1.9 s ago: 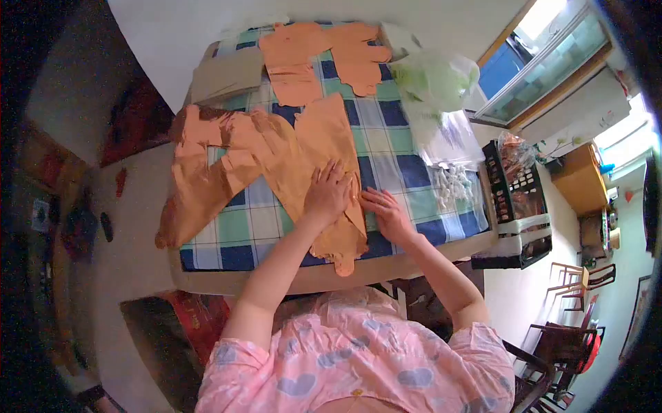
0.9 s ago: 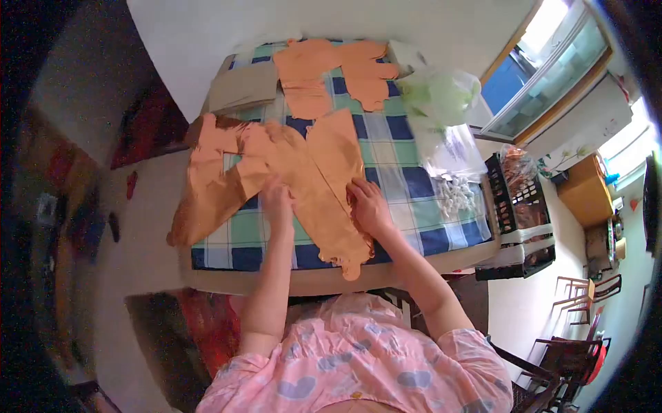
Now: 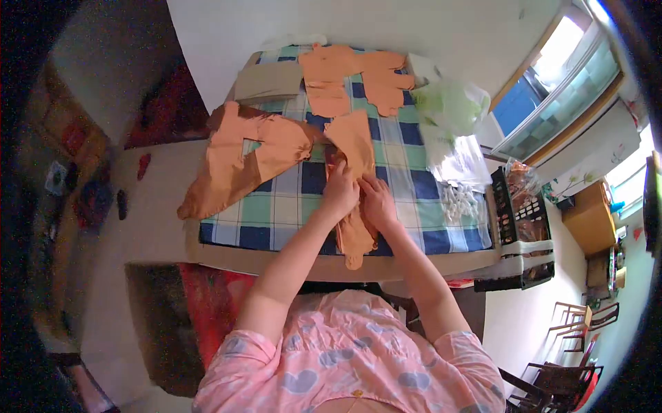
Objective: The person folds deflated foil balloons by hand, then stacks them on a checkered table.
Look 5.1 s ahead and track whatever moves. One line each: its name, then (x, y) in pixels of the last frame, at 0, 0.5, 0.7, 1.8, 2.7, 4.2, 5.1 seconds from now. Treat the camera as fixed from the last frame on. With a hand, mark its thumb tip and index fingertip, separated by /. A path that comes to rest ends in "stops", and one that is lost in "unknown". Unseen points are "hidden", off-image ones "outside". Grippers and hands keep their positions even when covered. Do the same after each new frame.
rose gold foil letter balloon: (354, 186) (350, 181) (350, 181) (350, 181) (350, 181) (348, 155) (350, 147)
brown cardboard sheet: (268, 81) (268, 81) (268, 81) (268, 81) (275, 73) (349, 186) (348, 182)
left hand: (353, 178)/(351, 165) (351, 188)/(347, 169) (350, 187)/(346, 169) (307, 198)/(308, 175) (271, 77)/(270, 75) (338, 215)/(338, 195) (351, 177)/(350, 158)
right hand: (365, 195)/(360, 180) (366, 195)/(361, 180) (359, 166)/(357, 153) (369, 156)/(372, 142) (385, 163)/(382, 155) (373, 136)/(375, 134) (372, 171)/(368, 159)

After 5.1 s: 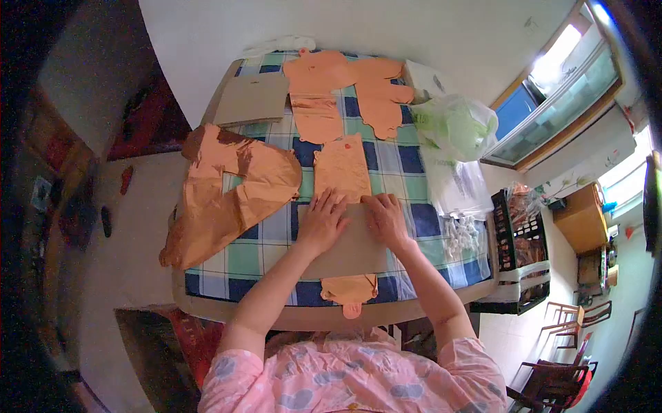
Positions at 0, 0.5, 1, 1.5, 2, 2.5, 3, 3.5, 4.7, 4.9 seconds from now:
rose gold foil letter balloon: (343, 180) (343, 178) (342, 178) (342, 177) (335, 183) (343, 181) (342, 174) (345, 230) (344, 240) (348, 242)
left hand: (347, 219)/(345, 197) (346, 219)/(346, 196) (346, 219)/(347, 198) (348, 221)/(346, 201) (349, 221)/(348, 199) (348, 220)/(348, 199) (347, 270)/(351, 250) (342, 267)/(341, 251) (318, 221)/(316, 206) (336, 229)/(327, 206)
right hand: (370, 212)/(366, 199) (361, 207)/(358, 196) (365, 208)/(360, 197) (359, 208)/(354, 194) (328, 173)/(318, 157) (358, 167)/(365, 169) (360, 160)/(364, 158) (381, 238)/(381, 231) (343, 222)/(335, 205) (342, 221)/(336, 205)

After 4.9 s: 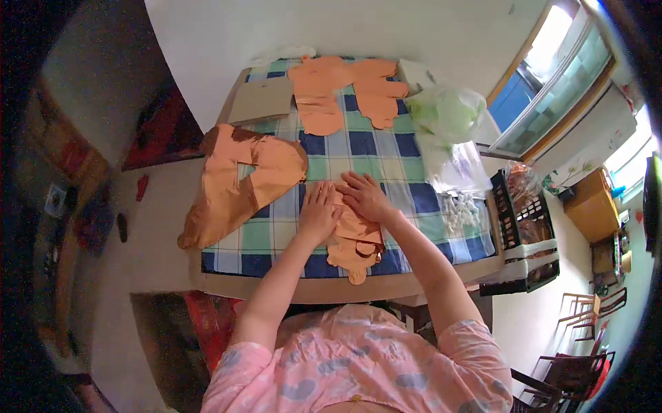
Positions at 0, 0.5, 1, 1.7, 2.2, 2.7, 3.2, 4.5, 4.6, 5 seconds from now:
left hand: (339, 207)/(331, 186) (340, 210)/(331, 188) (363, 205)/(358, 187) (361, 205)/(361, 186) (365, 209)/(362, 186) (368, 211)/(360, 187) (368, 209)/(360, 187) (362, 275)/(363, 248) (350, 261)/(351, 246) (334, 205)/(333, 188)
right hand: (345, 199)/(339, 185) (371, 193)/(371, 183) (381, 206)/(386, 205) (373, 204)/(380, 198) (376, 228)/(390, 213) (372, 198)/(372, 186) (374, 217)/(382, 210) (370, 199)/(366, 184) stops

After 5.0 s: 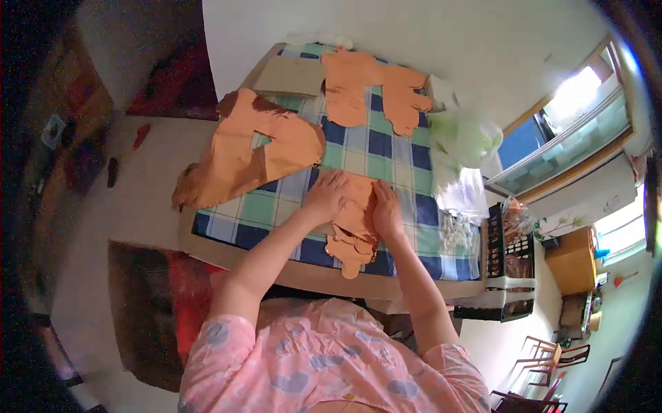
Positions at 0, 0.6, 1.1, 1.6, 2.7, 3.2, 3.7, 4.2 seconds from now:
rose gold foil letter balloon: (354, 215) (358, 216) (368, 195) (368, 195) (360, 191) stops
brown cardboard sheet: (321, 227) (385, 206) (391, 179) (384, 273) (355, 263) stops
left hand: (344, 196)/(346, 180) (345, 202)/(346, 182) (354, 182)/(351, 162) (356, 183)/(353, 164) (343, 190)/(352, 186) (354, 187)/(360, 181) (351, 206)/(357, 193) (355, 229)/(365, 209)
right hand: (376, 200)/(376, 183) (388, 199)/(396, 200) (394, 168)/(399, 172) (430, 244)/(427, 245) (367, 196)/(372, 176) (370, 193)/(373, 175) (369, 194)/(372, 176) (375, 195)/(378, 181)

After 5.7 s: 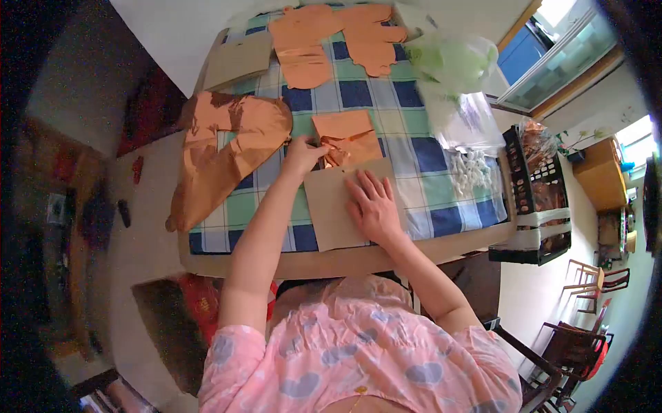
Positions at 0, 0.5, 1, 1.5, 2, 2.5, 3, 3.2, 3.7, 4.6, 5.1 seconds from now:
rose gold foil letter balloon: (346, 140) (348, 137) (365, 186) (359, 144) (347, 138) (346, 137) (348, 137) (348, 136) (348, 137) (365, 187) (364, 188)
left hand: (327, 149)/(317, 145) (338, 149)/(334, 142) (321, 194)/(328, 184) (321, 192)/(325, 178) (321, 197)/(330, 185) (317, 159)/(310, 145) (341, 152)/(335, 148) (333, 151)/(334, 145) (340, 154)/(336, 148) (338, 182)/(343, 176) (338, 183)/(344, 170)
right hand: (353, 204)/(352, 182) (355, 203)/(357, 182) (356, 208)/(352, 185) (388, 151)/(381, 137) (383, 144)/(382, 137) (369, 205)/(366, 186) (370, 205)/(367, 185) (371, 203)/(368, 184) (370, 203)/(367, 184) (376, 206)/(371, 189) (393, 154)/(390, 148)

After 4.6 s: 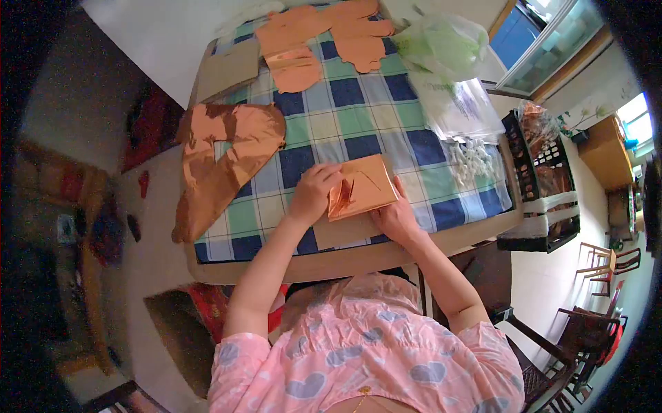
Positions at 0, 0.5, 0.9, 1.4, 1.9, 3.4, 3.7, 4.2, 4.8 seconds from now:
rose gold foil letter balloon: (361, 186) (360, 186) (360, 187) (351, 194) (345, 191) stops
left hand: (334, 183)/(339, 177) (334, 184)/(339, 170) (333, 185)/(339, 170) (333, 183)/(338, 170) (310, 166)/(305, 165) (335, 175)/(329, 182) (331, 181)/(326, 190) (332, 187)/(325, 195) (332, 182)/(327, 187)
right hand: (375, 204)/(368, 187) (388, 149)/(385, 144) (382, 153)/(383, 154) (350, 182)/(347, 158) (350, 179)/(347, 158) (351, 181)/(345, 159) (350, 181)/(345, 159) (347, 183)/(346, 160) (343, 180)/(346, 159)

